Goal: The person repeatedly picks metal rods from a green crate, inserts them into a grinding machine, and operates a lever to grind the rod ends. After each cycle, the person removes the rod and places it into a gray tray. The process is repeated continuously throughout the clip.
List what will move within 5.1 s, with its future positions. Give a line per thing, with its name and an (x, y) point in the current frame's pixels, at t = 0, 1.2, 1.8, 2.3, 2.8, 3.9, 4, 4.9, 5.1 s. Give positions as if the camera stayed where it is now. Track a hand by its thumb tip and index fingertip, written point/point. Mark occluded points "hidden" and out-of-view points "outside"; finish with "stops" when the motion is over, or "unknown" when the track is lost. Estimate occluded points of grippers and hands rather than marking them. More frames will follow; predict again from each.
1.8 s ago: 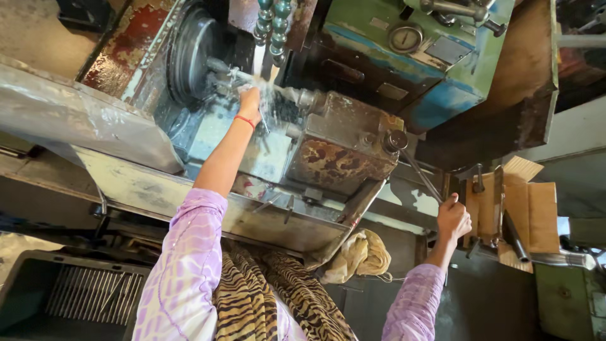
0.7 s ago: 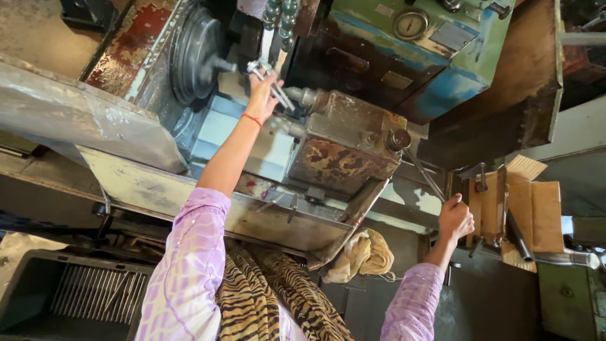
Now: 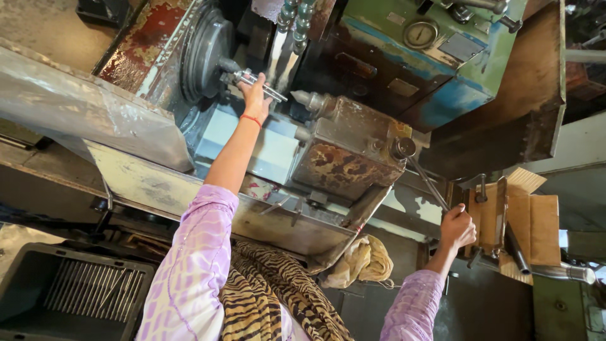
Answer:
long steel lever: (429, 184) (431, 196) (429, 195) (428, 193) (431, 206) stops
short steel rod: (257, 89) (258, 86) (257, 88) (257, 87) (259, 83) (114, 271) (123, 267) (110, 312) (98, 310)
steel ring clamp with screw: (237, 78) (234, 78) (232, 81) (233, 80) (231, 56) (77, 269) (82, 279) outside outside
small metal snap gauge: (318, 200) (318, 200) (318, 200) (318, 200) (318, 200) (300, 200) (245, 223) (150, 296) (159, 305)
left hand: (266, 65)/(249, 61) (261, 63)/(244, 61) (259, 62)/(242, 61) (261, 64)/(244, 62) (250, 51)/(247, 58) (64, 257)/(85, 247) (74, 262)/(77, 242) (39, 324)/(43, 313) (10, 324)/(15, 317)
right hand: (464, 198)/(457, 211) (448, 226)/(455, 227) (444, 219)/(453, 227) (443, 214)/(455, 224) (373, 286)/(365, 298) (275, 218)/(278, 218) (226, 246)/(224, 241) (127, 319)/(133, 311) (141, 327)/(144, 320)

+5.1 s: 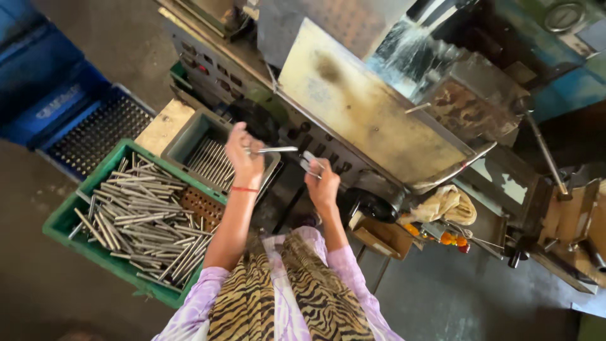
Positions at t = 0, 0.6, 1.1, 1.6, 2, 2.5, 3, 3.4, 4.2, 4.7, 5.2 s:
short steel rod: (274, 150) (290, 140) (291, 140) (243, 155) (235, 143) (229, 161) (229, 161) (229, 161) hidden hidden hidden
short steel rod: hidden hidden hidden hidden hidden hidden (192, 226) (219, 187) (324, 188) (365, 196) (393, 195)
steel ring clamp with screw: (249, 151) (296, 135) (295, 135) (242, 151) (232, 137) (296, 138) (283, 161) (261, 165) (335, 188) (388, 178) (402, 190)
small metal snap gauge: (311, 164) (457, 131) (449, 127) stops
left hand: (241, 125)/(243, 123) (307, 139)/(294, 138) (310, 126)/(304, 143) (254, 133)/(248, 152) (245, 130)/(247, 135) (244, 190)/(245, 189) (193, 224)/(192, 226) (212, 170)/(222, 176) (337, 197)/(341, 178) (394, 177)/(392, 180) (410, 201)/(408, 189)
right hand: (310, 164)/(312, 160) (457, 121)/(462, 124) (328, 136)/(321, 147) (272, 134)/(263, 141) (252, 132)/(252, 129) (311, 145)/(314, 143) (297, 168)/(301, 166) (276, 171)/(280, 168) (354, 188)/(346, 193) (403, 200)/(410, 196) (413, 210)/(421, 205)

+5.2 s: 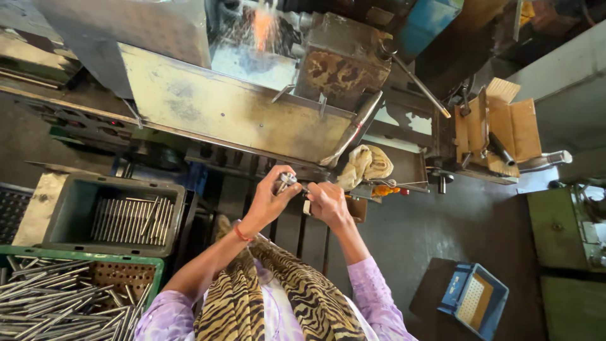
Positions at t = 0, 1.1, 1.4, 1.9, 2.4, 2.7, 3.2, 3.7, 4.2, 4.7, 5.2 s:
long steel lever: (420, 87) (420, 87) (420, 87) (420, 87) (419, 77) (416, 81) (414, 79) (415, 76) (413, 80) (415, 79) (421, 88)
short steel rod: hidden hidden hidden (262, 7) (262, 7) (264, 5) (267, 18) (270, 16) (255, 13) stops
short steel rod: (280, 188) (272, 161) (258, 147) (253, 108) (272, 43) (270, 38) (273, 36) (278, 14) (266, 9) stops
steel ring clamp with screw: (288, 178) (277, 153) (264, 138) (265, 77) (260, 18) (256, 14) (264, 9) (263, 0) (244, 0) stops
steel ring clamp with screw: hidden hidden hidden (242, 2) (242, 2) (242, 2) (251, 3) (254, 0) (234, 7) (232, 12) (231, 14)
left hand: (299, 186)/(293, 175) (287, 157)/(284, 151) (270, 144)/(269, 137) (274, 76)/(274, 71) outside outside outside outside outside outside outside
right hand: (309, 192)/(311, 185) (304, 171)/(312, 182) (292, 157)/(296, 169) (365, 95)/(368, 103) (442, 78)/(442, 93) (445, 86)/(442, 104) (446, 86)/(443, 102) (449, 83)/(444, 100) (440, 91)/(438, 106) (436, 99)/(439, 108) (431, 109)/(440, 114)

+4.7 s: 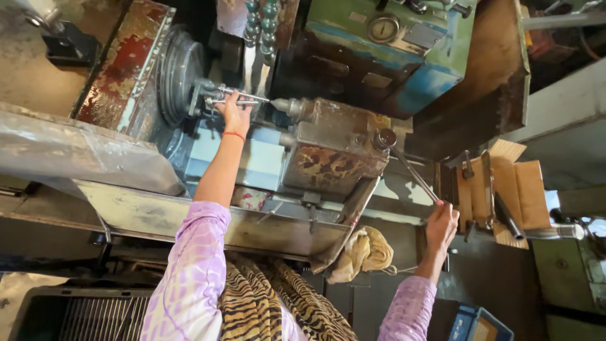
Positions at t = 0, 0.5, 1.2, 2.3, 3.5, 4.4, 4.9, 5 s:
long steel lever: (417, 176) (424, 188) (420, 180) (417, 191) stops
short steel rod: (237, 102) (232, 102) (233, 104) (215, 240) (151, 320) hidden hidden hidden
steel ring clamp with screw: (209, 101) (208, 103) (208, 104) (218, 234) (131, 295) (174, 319) (127, 337) (118, 340)
left hand: (237, 82)/(221, 78) (236, 84)/(219, 83) (236, 82)/(221, 82) (230, 241)/(220, 246) (153, 320)/(150, 325) outside outside outside
right hand: (441, 196)/(444, 203) (436, 205)/(446, 208) (432, 208)/(447, 201) (273, 254)/(267, 258) (146, 315)/(148, 304) (181, 337)/(184, 326) outside outside

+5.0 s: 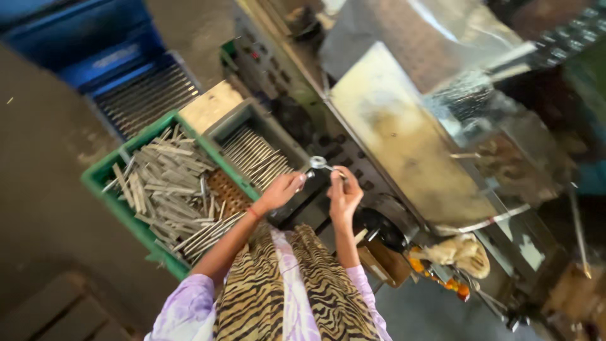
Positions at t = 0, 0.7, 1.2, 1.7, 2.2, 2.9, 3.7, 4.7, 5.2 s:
long steel lever: (580, 232) (580, 232) (580, 232) (580, 232) (580, 232) (580, 232) (580, 232) (589, 218) (575, 226)
short steel rod: (301, 183) (330, 172) (328, 197) (325, 199) (388, 206) (423, 217) (284, 187) (425, 131) (477, 105)
steel ring clamp with screw: (317, 163) (341, 170) (335, 196) (347, 176) (393, 202) (426, 213) (285, 160) (442, 104) hidden
left hand: (305, 177)/(303, 185) (336, 178)/(344, 168) (338, 206)/(343, 192) (360, 183)/(356, 183) (410, 216)/(406, 207) (442, 223)/(435, 219) (283, 153)/(277, 170) (455, 109)/(449, 107) (507, 72)/(487, 70)
right hand: (335, 173)/(335, 169) (352, 185)/(355, 179) (351, 188)/(349, 202) (363, 190)/(366, 192) (410, 228)/(404, 221) (444, 241)/(447, 255) (369, 228)/(372, 239) (602, 227)/(592, 240) (605, 243)/(590, 252)

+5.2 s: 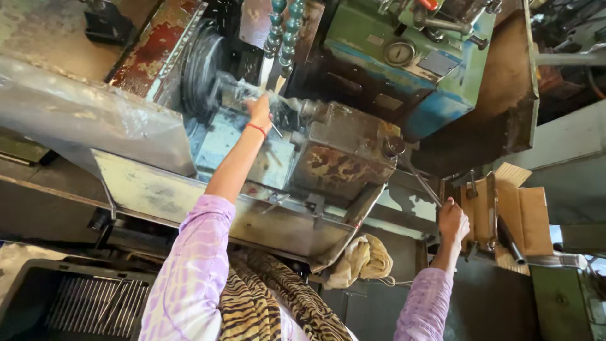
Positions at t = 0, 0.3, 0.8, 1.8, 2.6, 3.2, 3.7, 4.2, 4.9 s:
short steel rod: (265, 94) (265, 94) (265, 94) (265, 103) (267, 102) (255, 96) (255, 96) (253, 96) (212, 161)
short steel rod: (271, 124) (269, 124) (266, 121) (270, 114) (276, 99) (265, 94) (264, 93) (264, 93) (254, 102)
steel ring clamp with screw: (241, 85) (241, 85) (241, 85) (246, 91) (250, 85) (235, 87) (233, 89) (232, 89) (213, 155)
steel ring clamp with screw: hidden hidden hidden (258, 96) (260, 86) (244, 84) (242, 84) (242, 84) (232, 94)
left hand: (271, 82)/(257, 86) (267, 86)/(257, 85) (264, 90)/(257, 85) (268, 84)/(258, 79) (277, 85)/(262, 75) (264, 80)/(242, 73) (263, 79)/(241, 73) (262, 77)/(242, 73) (229, 160)/(223, 167)
right hand: (449, 190)/(447, 201) (451, 192)/(449, 205) (453, 193)/(449, 205) (451, 196)/(448, 206) (456, 192)/(451, 205) (446, 200)/(443, 213) (447, 198)/(444, 212) (510, 238)/(502, 246) (354, 289)/(347, 288)

